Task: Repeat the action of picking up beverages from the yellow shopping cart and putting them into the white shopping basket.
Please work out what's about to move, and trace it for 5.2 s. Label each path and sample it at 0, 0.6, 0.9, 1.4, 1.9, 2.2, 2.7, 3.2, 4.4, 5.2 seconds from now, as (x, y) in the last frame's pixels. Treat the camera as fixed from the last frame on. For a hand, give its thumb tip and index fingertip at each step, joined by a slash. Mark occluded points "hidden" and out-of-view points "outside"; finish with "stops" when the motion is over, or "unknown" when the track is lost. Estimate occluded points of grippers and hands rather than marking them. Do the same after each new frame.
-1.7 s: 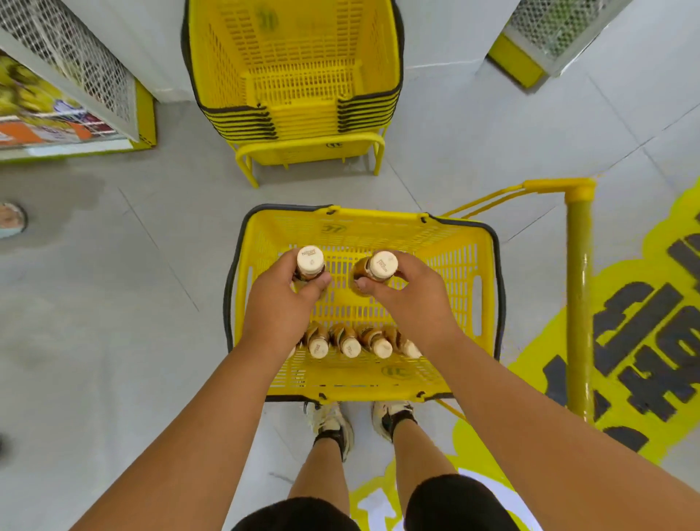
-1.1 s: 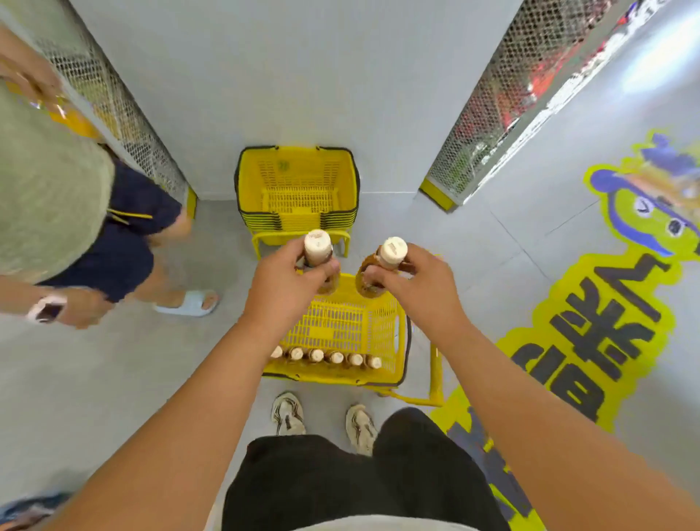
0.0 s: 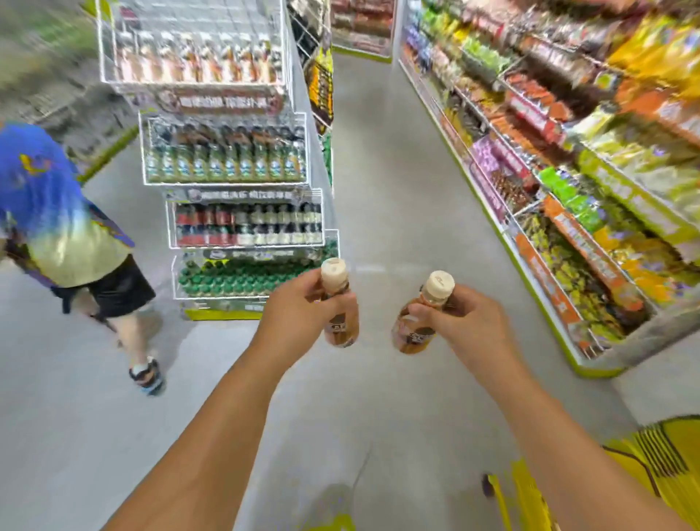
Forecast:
brown Nescafe coffee bottle: (339, 307) (107, 207) (105, 159) (173, 80) (201, 52) (216, 40) (241, 49) (253, 61) stops
brown Nescafe coffee bottle: (421, 315) (200, 206) (192, 162) (235, 93) (247, 59) (252, 42) (263, 42) (272, 58) stops
left hand: (352, 301)/(346, 286) (112, 184)/(110, 172) (106, 127)/(107, 122) (176, 56)/(173, 54) (205, 31)/(203, 30) (221, 21)/(221, 22) (247, 27)/(244, 30) (258, 38)/(250, 39) (246, 49)/(238, 32) (263, 93)/(265, 69)
right hand: (411, 315)/(419, 305) (183, 187)/(190, 175) (179, 135)/(178, 128) (222, 75)/(224, 74) (237, 42)/(243, 45) (241, 21)/(250, 25) (252, 23)/(257, 25) (260, 42)/(272, 40) (267, 58)/(282, 39) (284, 96)/(307, 78)

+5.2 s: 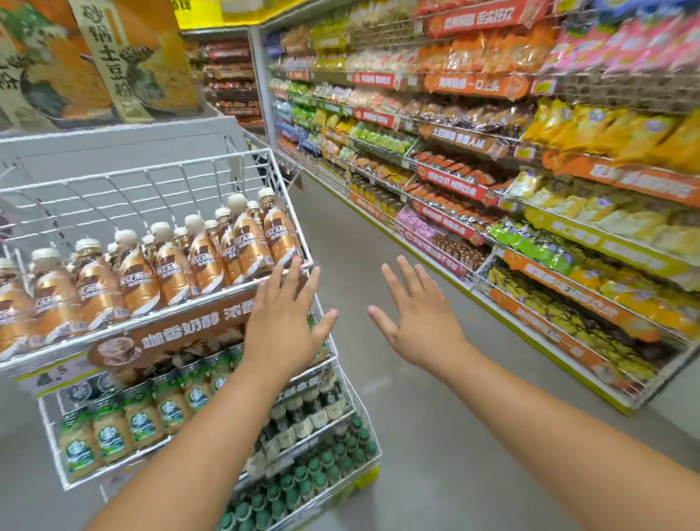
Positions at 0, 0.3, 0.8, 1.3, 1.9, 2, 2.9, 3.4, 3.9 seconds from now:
left hand: (334, 308)/(314, 265) (430, 345)/(415, 292) outside outside outside outside outside outside outside
right hand: (371, 304)/(387, 263) (475, 352)/(501, 306) outside outside outside outside outside outside outside

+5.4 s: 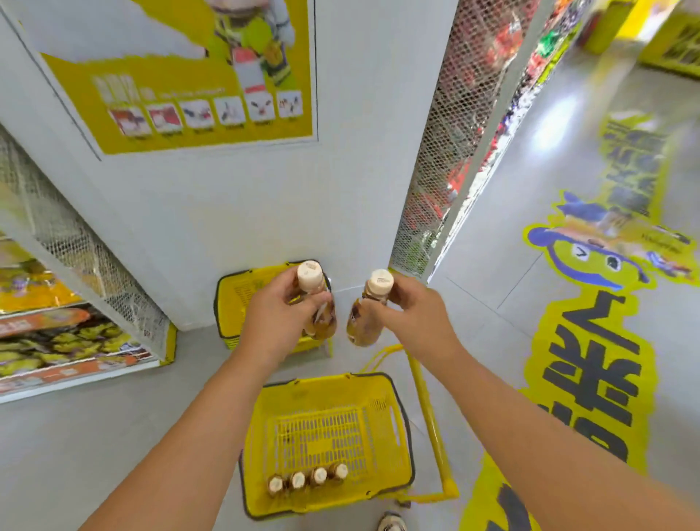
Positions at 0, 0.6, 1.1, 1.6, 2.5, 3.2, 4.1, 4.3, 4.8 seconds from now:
brown Nescafe coffee bottle: (317, 303) (252, 184) (56, 329) hidden hidden hidden hidden hidden hidden
brown Nescafe coffee bottle: (369, 310) (394, 187) (334, 221) hidden hidden hidden hidden hidden hidden
left hand: (327, 297)/(321, 277) (263, 112)/(245, 68) (21, 207)/outside unknown
right hand: (366, 308)/(371, 286) (382, 135)/(383, 106) (256, 158)/(255, 94) unknown

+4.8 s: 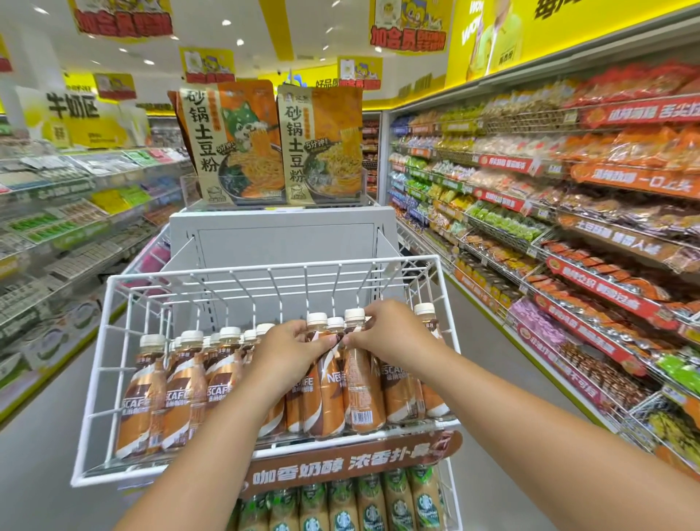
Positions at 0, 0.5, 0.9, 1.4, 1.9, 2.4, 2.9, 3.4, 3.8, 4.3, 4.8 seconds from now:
left hand: (335, 334)/(320, 326) (335, 332)/(304, 306) (359, 350)/(330, 306) (465, 419)/(428, 358) outside/(643, 459) unknown
right hand: (342, 339)/(363, 328) (352, 334)/(363, 323) (387, 362)/(391, 319) (502, 425)/(500, 358) outside unknown

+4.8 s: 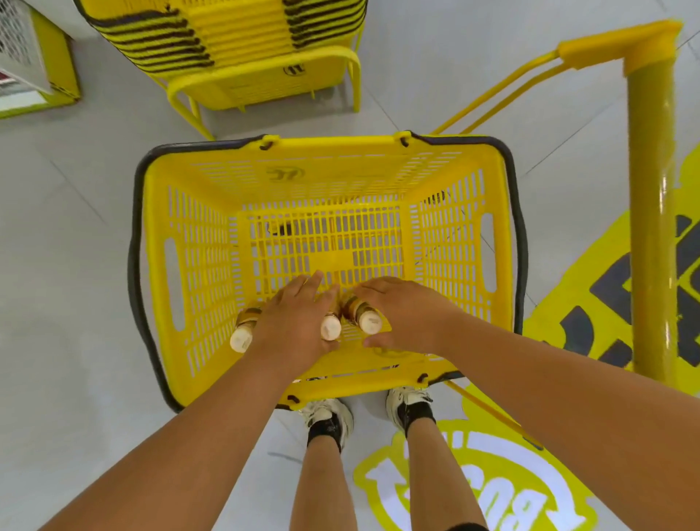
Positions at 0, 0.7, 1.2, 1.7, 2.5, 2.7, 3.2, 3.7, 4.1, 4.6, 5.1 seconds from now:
brown Nescafe coffee bottle: (330, 320) (335, 276) (320, 248) hidden hidden hidden hidden hidden hidden hidden hidden
brown Nescafe coffee bottle: (362, 314) (364, 286) (387, 248) hidden hidden hidden hidden hidden hidden hidden hidden
left hand: (342, 337)/(337, 276) (346, 288)/(337, 266) (336, 254)/(328, 231) unknown
right hand: (363, 340)/(353, 285) (355, 298)/(358, 273) (372, 265)/(385, 236) unknown

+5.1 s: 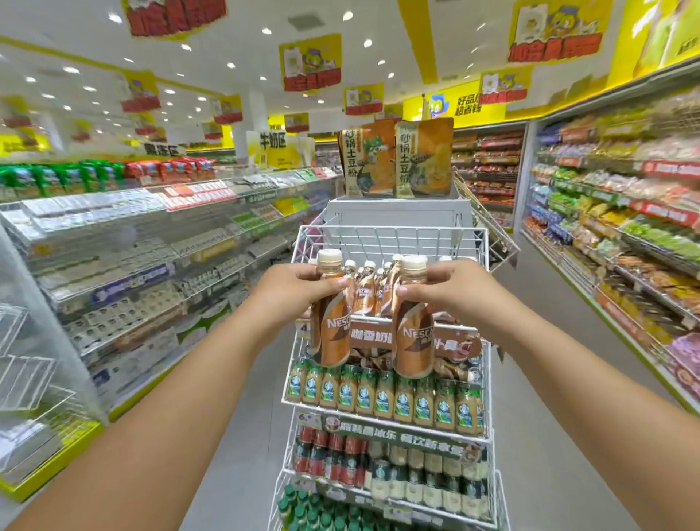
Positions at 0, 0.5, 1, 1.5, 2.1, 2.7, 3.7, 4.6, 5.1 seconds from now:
brown Nescafe coffee bottle: (330, 311) (341, 269) (344, 277) (348, 285) (340, 267) hidden hidden hidden hidden
brown Nescafe coffee bottle: (413, 320) (380, 274) (370, 280) (373, 290) hidden hidden hidden hidden hidden
left hand: (347, 277)/(341, 281) (350, 249)/(346, 252) (355, 259)/(346, 267) (361, 265)/(350, 259) (385, 279)/(389, 249) (678, 511)/outside unknown
right hand: (395, 287)/(404, 291) (369, 252)/(375, 254) (359, 261)/(372, 261) (363, 271)/(385, 256) (403, 292)/(428, 267) outside unknown

